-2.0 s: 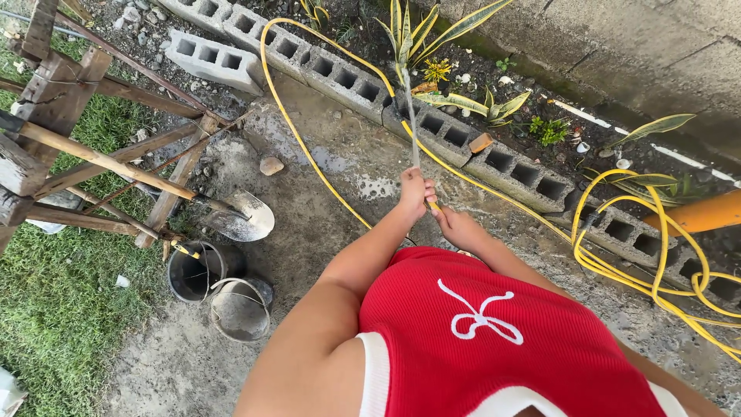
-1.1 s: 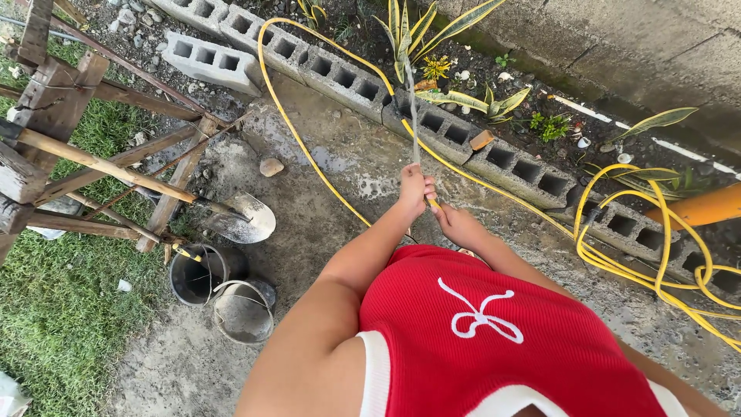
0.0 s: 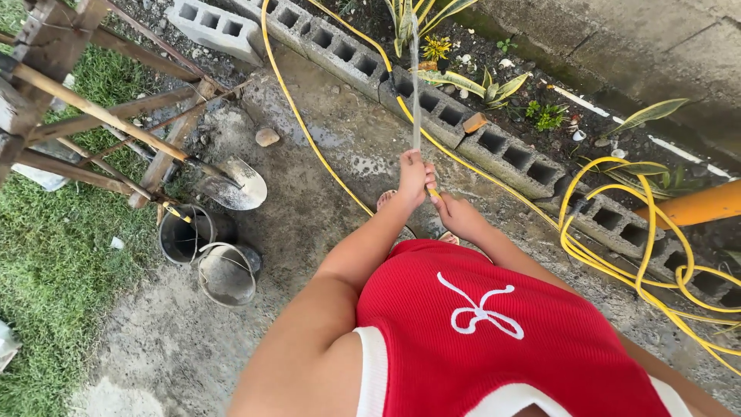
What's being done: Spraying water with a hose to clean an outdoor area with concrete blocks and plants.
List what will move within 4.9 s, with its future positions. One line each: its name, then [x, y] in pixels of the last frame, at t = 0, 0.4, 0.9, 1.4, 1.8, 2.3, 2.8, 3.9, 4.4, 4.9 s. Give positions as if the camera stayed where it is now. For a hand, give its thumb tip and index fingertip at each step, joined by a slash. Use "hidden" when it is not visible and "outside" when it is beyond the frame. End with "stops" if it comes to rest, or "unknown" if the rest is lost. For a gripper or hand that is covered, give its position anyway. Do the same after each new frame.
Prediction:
yellow garden hose: [434, 193] [437, 199] [415, 191] [384, 173] [385, 170] [391, 170] [402, 163] [413, 160] stops
left hand: [417, 151]/[418, 154] [416, 157]/[418, 161] [402, 149]/[404, 154] [382, 130]/[383, 134] [382, 128]/[383, 130] [384, 128]/[386, 133] [395, 123]/[396, 129] [403, 122]/[405, 126] stops
right hand: [433, 199]/[440, 207] [437, 205]/[444, 212] [414, 198]/[420, 204] [378, 177]/[387, 184] [380, 175]/[388, 184] [386, 174]/[393, 180] [401, 168]/[408, 174] [412, 166]/[418, 172] stops

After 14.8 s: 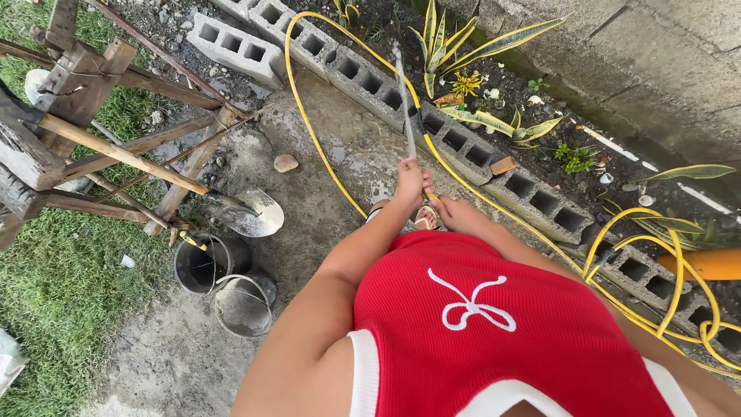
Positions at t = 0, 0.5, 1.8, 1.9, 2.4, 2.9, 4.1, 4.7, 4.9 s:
yellow garden hose: [432, 197] [431, 197] [415, 187] [413, 186] [398, 184] [389, 183] stops
left hand: [414, 158]/[415, 162] [414, 158]/[416, 161] [393, 146]/[397, 150] [393, 147]/[395, 149] [384, 139]/[386, 143] [371, 137]/[375, 141] stops
right hand: [432, 203]/[439, 209] [432, 203]/[438, 209] [413, 194]/[422, 198] [412, 195]/[420, 199] [397, 191]/[406, 198] [387, 190]/[396, 198] stops

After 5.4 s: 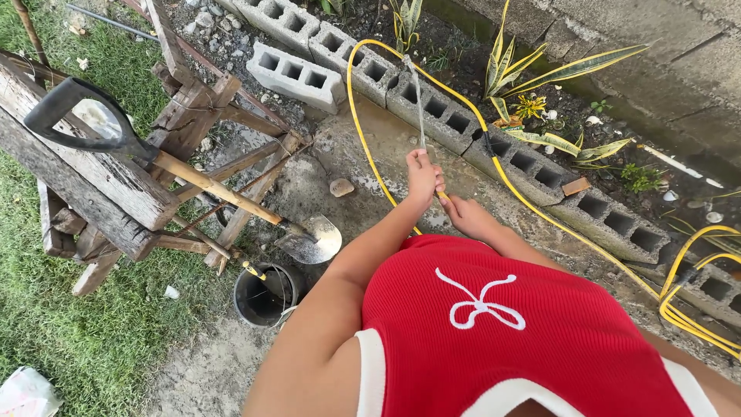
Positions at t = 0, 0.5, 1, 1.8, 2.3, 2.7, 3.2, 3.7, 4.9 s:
yellow garden hose: [442, 196] [437, 160] [430, 160] [428, 169] [440, 186] [485, 234] [557, 236] [555, 243] [652, 304]
left hand: [423, 151]/[425, 155] [427, 121]/[421, 117] [417, 105]/[409, 95] [421, 116]/[413, 109] [436, 120]/[432, 109] [586, 207]/[602, 188] [645, 205]/[644, 156] [711, 256]/[717, 252] [647, 296]/[644, 279]
right hand: [443, 202]/[449, 209] [440, 171]/[443, 182] [428, 170]/[433, 182] [425, 177]/[428, 190] [437, 203]/[445, 199] [458, 244]/[472, 234] [499, 251]/[495, 253] [496, 236]/[501, 233] [611, 380]/[586, 352]

